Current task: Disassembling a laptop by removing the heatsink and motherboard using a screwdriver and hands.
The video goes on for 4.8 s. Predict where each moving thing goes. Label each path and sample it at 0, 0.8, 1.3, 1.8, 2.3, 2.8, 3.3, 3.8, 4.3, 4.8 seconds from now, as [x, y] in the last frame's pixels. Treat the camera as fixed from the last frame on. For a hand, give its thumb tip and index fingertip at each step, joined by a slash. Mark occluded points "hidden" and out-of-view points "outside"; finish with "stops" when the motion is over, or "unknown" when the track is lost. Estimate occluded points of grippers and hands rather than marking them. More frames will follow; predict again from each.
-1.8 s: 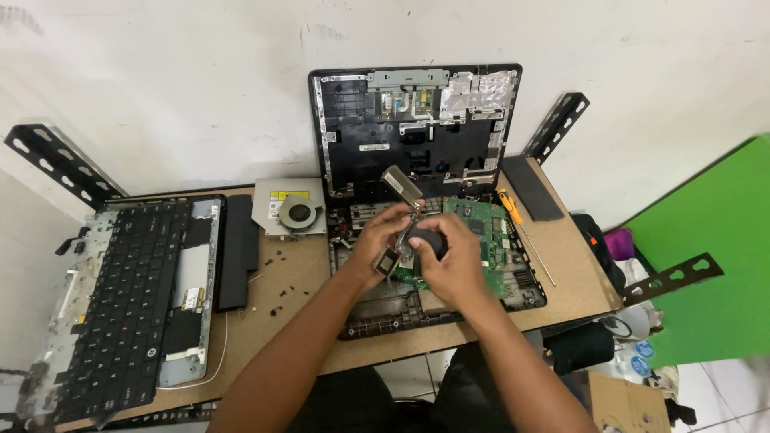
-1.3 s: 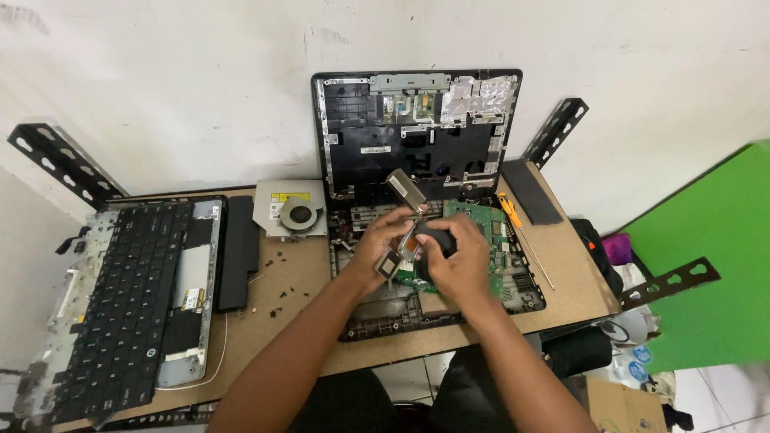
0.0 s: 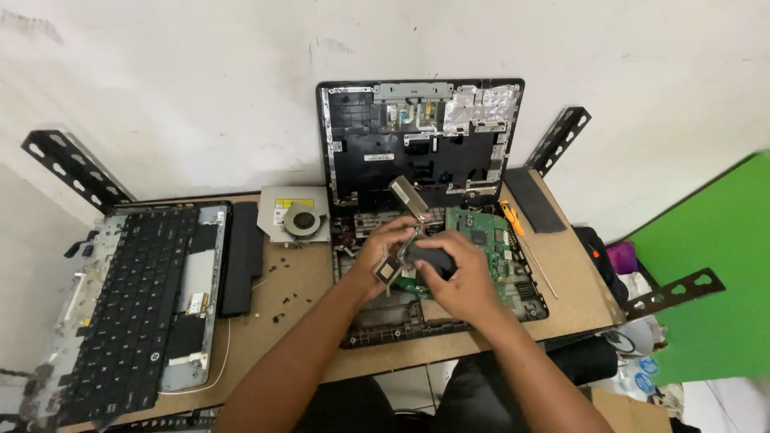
dark grey sandpaper piece: [432, 259] [401, 277] [404, 274] [407, 272] [405, 275] [417, 274] [434, 269] [427, 274] [437, 250] [423, 250]
right hand: [422, 264]/[416, 248] [388, 273]/[384, 260] [390, 271]/[388, 261] [394, 267]/[393, 259] [385, 277]/[387, 270] [401, 267]/[399, 260] [415, 264]/[419, 253] [409, 269]/[415, 256] [418, 242]/[423, 232] [409, 246]/[408, 238]

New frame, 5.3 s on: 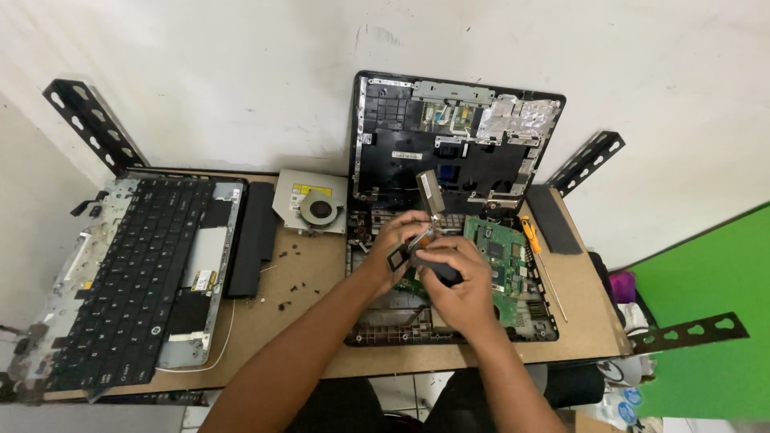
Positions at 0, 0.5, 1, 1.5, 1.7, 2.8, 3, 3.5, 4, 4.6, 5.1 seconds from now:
metal heatsink with copper pipe: [423, 232] [428, 236] [430, 237] [432, 240] [432, 239] [426, 243] [429, 243] [429, 241] [427, 241] [434, 227] [449, 225]
dark grey sandpaper piece: [439, 269] [448, 266] [451, 275] [464, 266] [449, 280] [458, 262] [464, 254] [483, 268] [456, 274] [464, 252] [471, 248]
left hand: [425, 224]/[430, 221] [427, 229]/[435, 220] [431, 228]/[433, 215] [434, 234]/[438, 219] [433, 232]/[437, 217] [431, 236]/[436, 216] [434, 237]/[437, 216] [435, 237]/[441, 217] [432, 234]/[435, 210] [438, 221]/[438, 205] [445, 224]/[450, 222]
right hand: [421, 261]/[417, 255] [431, 262]/[432, 251] [434, 272]/[436, 259] [451, 263]/[456, 251] [431, 274]/[436, 262] [440, 261]/[435, 248] [450, 254]/[447, 239] [467, 267]/[475, 249] [448, 275]/[457, 258] [449, 255]/[458, 238] [459, 246]/[467, 233]

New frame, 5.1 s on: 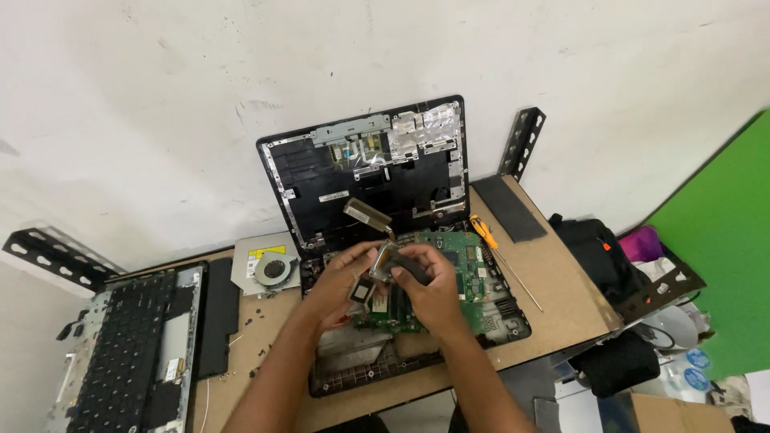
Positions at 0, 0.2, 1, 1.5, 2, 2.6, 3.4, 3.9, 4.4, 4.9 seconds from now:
metal heatsink with copper pipe: [381, 250] [376, 258] [348, 242] [344, 239] [345, 244] stops
dark grey sandpaper piece: [409, 266] [406, 270] [368, 244] [369, 244] [366, 252] [369, 242] [368, 248] [361, 263] [367, 248] [364, 262]
left hand: [374, 252]/[386, 246] [373, 256]/[384, 252] [345, 242]/[351, 239] [341, 241]/[348, 238] [341, 243]/[349, 241] [345, 245]/[353, 242] stops
right hand: [396, 268]/[402, 253] [391, 271]/[396, 255] [360, 250]/[354, 237] [355, 247]/[348, 234] [354, 253]/[345, 245] [359, 243]/[349, 232] [359, 251]/[349, 241] [350, 264]/[337, 258] [360, 243]/[348, 240] [352, 259]/[340, 256]

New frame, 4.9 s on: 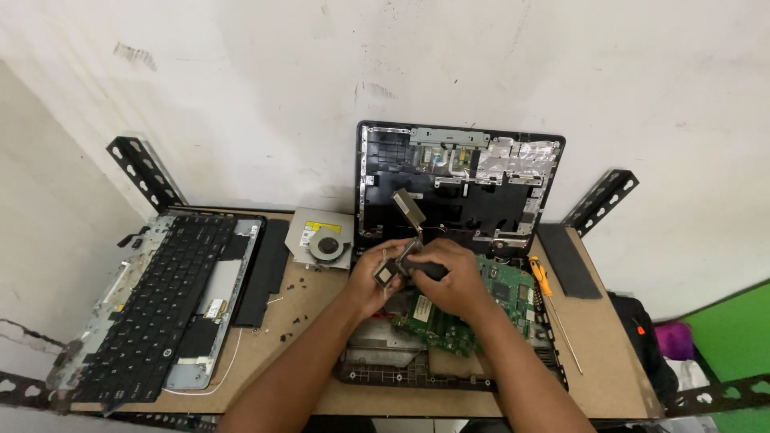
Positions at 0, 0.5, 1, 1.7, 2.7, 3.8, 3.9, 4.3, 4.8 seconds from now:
dark grey sandpaper piece: [428, 269] [454, 245] [439, 257] [431, 263] [441, 252] [441, 253] stops
right hand: [417, 263]/[406, 256] [442, 240]/[443, 229] [430, 252]/[419, 241] [424, 257]/[411, 248] [428, 250]/[425, 238] stops

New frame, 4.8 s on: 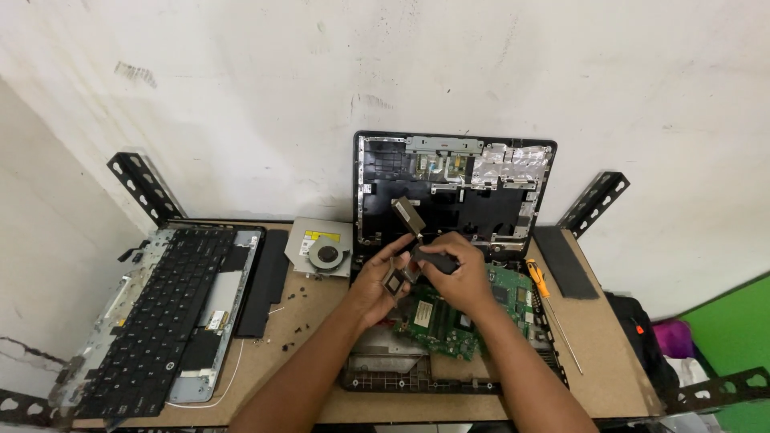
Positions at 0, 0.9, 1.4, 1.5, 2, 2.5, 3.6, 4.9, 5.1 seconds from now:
dark grey sandpaper piece: [437, 261] [430, 271] [436, 262] [441, 258] [446, 252] [450, 253] [433, 269] stops
right hand: [426, 256]/[420, 247] [414, 274]/[410, 264] [424, 264]/[418, 253] [428, 260]/[421, 248] [431, 254]/[432, 238] [435, 255]/[436, 239] [421, 273]/[413, 263] [421, 271]/[415, 257] [415, 274]/[409, 261]

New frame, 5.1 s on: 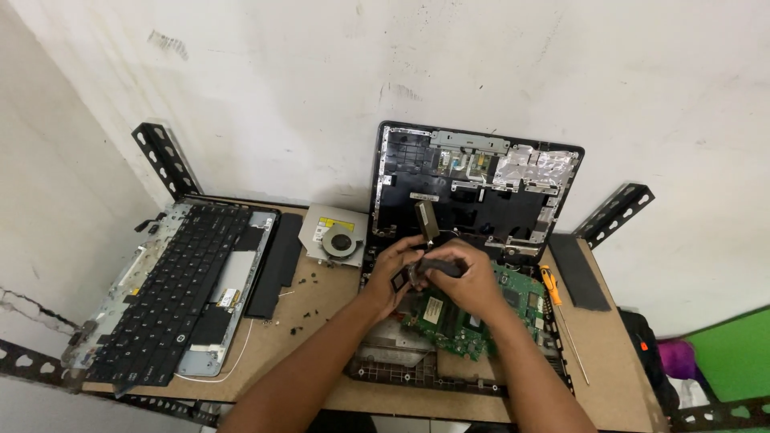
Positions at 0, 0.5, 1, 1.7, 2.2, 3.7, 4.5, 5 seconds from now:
metal heatsink with copper pipe: [422, 255] [425, 256] [429, 251] [428, 251] [437, 268] [433, 269] [429, 269] [436, 268]
dark grey sandpaper piece: [443, 267] [448, 269] [467, 246] [454, 259] [460, 268] [483, 253] [469, 254] [476, 249]
left hand: [420, 254]/[427, 239] [424, 255]/[428, 239] [428, 257]/[430, 239] [430, 259]/[417, 233] [433, 253]/[434, 254] [424, 243]/[437, 260] [422, 247]/[433, 253] [432, 249]/[442, 258]
right hand: [429, 271]/[425, 257] [438, 267]/[428, 256] [457, 244]/[465, 231] [449, 255]/[464, 242] [446, 250]/[448, 235] [480, 232]/[495, 235] [449, 250]/[464, 245] [460, 243]/[473, 244]

